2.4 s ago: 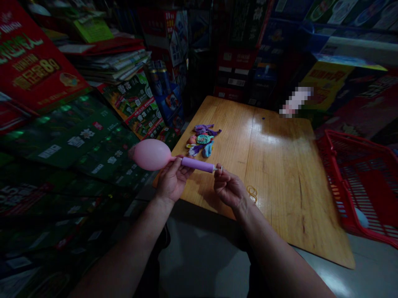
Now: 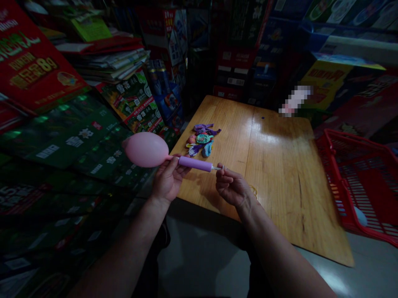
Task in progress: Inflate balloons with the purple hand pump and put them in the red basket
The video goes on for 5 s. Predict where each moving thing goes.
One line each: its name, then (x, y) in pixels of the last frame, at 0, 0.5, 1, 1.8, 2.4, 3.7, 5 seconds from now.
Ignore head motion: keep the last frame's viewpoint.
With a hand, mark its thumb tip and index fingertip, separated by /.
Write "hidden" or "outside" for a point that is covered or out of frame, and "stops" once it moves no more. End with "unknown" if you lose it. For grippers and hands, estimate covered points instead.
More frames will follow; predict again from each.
pink balloon: (146, 150) (141, 150) (145, 155) (142, 155) (138, 149) (141, 153) (142, 155)
left hand: (175, 158)/(178, 156) (173, 157)/(175, 155) (179, 161)/(181, 158) (178, 161)/(179, 158) (170, 158)/(172, 155) (177, 162)/(179, 159) (182, 165)/(183, 162)
right hand: (223, 170)/(223, 166) (224, 169)/(223, 165) (219, 171)/(218, 168) (218, 172)/(218, 169) (227, 169)/(225, 165) (217, 173)/(215, 169) (209, 172)/(209, 170)

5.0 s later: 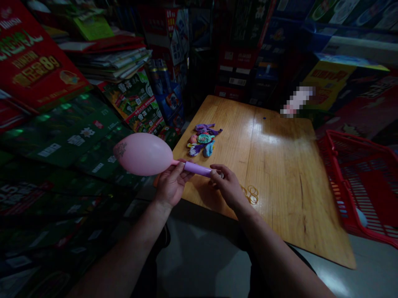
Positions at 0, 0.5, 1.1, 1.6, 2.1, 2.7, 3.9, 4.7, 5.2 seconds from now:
pink balloon: (144, 154) (138, 140) (137, 155) (139, 152) (145, 156) (74, 288) outside outside outside
purple hand pump: (197, 169) (210, 164) (209, 163) (204, 159) (202, 158) (204, 165) stops
left hand: (184, 164)/(185, 162) (169, 159)/(170, 156) (174, 163)/(176, 160) (174, 162)/(176, 160) (177, 168)/(180, 165) (163, 275)/(169, 264) unknown
right hand: (211, 172)/(210, 169) (220, 167)/(220, 163) (219, 167)/(219, 158) (206, 170)/(210, 170) (199, 172)/(200, 173) outside outside outside (248, 211)/(244, 211)

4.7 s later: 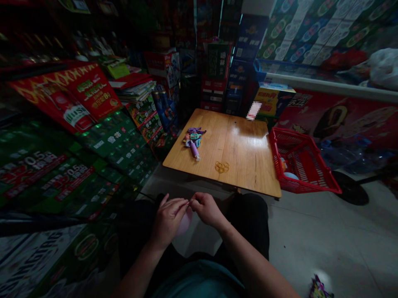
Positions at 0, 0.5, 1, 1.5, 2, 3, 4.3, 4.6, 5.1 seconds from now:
pink balloon: (183, 222) (184, 207) (183, 203) (186, 204) (193, 204) (184, 205) (175, 217) (178, 209) (181, 207)
yellow rubber band: hidden hidden hidden (223, 163) (197, 175) (182, 182) hidden (182, 189) (184, 190)
left hand: (186, 207)/(191, 203) (185, 191)/(188, 190) (185, 187)/(186, 187) (186, 186)/(187, 185) (190, 182)/(193, 177) (183, 182)/(181, 179) (187, 193)/(188, 186) (178, 187)/(177, 184) (178, 186)/(177, 184)
right hand: (193, 202)/(192, 207) (216, 164)/(215, 166) (219, 163)/(219, 163) (226, 160)/(225, 159) (201, 171)/(201, 169) (182, 182)/(184, 181) (180, 189)/(181, 191) (185, 185)/(187, 187) (188, 190)/(190, 193)

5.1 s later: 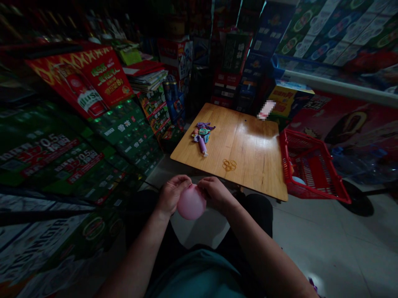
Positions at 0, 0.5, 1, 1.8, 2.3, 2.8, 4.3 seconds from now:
pink balloon: (192, 202) (192, 202) (190, 208) (191, 207) (193, 200) (208, 182) (299, 160)
yellow rubber band: (195, 185) (202, 188) (202, 190) (198, 188) hidden hidden hidden
left hand: (189, 181)/(189, 179) (199, 188)/(201, 183) (200, 189)/(202, 188) (195, 184)/(194, 183) (204, 183)/(202, 179) (221, 181)/(218, 175) (331, 166)/(323, 154)
right hand: (199, 186)/(201, 189) (202, 186)/(203, 188) (201, 187)/(202, 189) (204, 184)/(203, 188) (212, 185)/(210, 186) (251, 181)/(246, 181) (338, 176)/(338, 179)

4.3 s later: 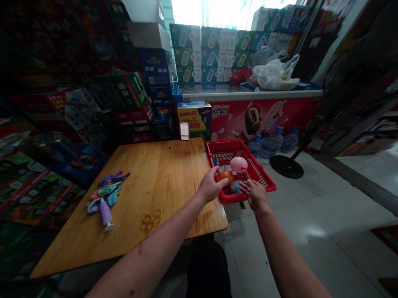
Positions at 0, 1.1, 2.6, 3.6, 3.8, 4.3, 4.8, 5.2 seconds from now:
light blue patterned balloon: (113, 198) (113, 198) (110, 197) (93, 218) (94, 218) (97, 222) (94, 224) (98, 224)
left hand: (229, 179)/(221, 167) outside (67, 220)/(73, 213) (61, 222)/(66, 218) (62, 223)/(67, 218) (64, 226)/(71, 221) (63, 228)/(68, 224) (67, 229)/(75, 233)
right hand: (246, 180)/(249, 181) (158, 283)/(155, 284) (88, 207)/(90, 202) (78, 223)/(81, 219) (85, 219)/(84, 220) (94, 214)/(94, 212) (81, 219)/(86, 219) (75, 226)/(84, 222)

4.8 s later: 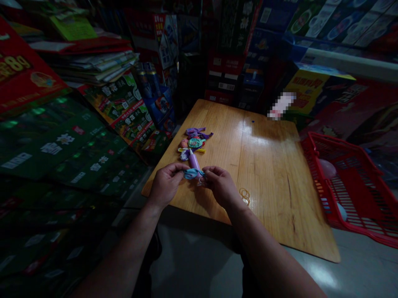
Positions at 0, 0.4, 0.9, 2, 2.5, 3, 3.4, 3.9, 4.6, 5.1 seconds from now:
light blue patterned balloon: (193, 174) (194, 176) (188, 177) (185, 178) (181, 177) (182, 179) (181, 179) (183, 179) (185, 180) (154, 165)
left hand: (187, 171)/(189, 168) (192, 174)/(194, 181) (192, 177)/(193, 181) (188, 178)/(188, 183) (186, 178)/(186, 182) (185, 178)/(184, 183) (185, 178)/(185, 181) (182, 176)/(186, 181) (186, 180)/(190, 183) (161, 164)/(160, 164)
right hand: (206, 171)/(205, 171) (200, 175)/(201, 174) (194, 179)/(196, 178) (192, 179)/(192, 184) (191, 179)/(192, 183) (193, 181)/(191, 184) (189, 183)/(188, 183) (185, 185)/(187, 187) (186, 186)/(190, 190) (194, 178)/(199, 174)

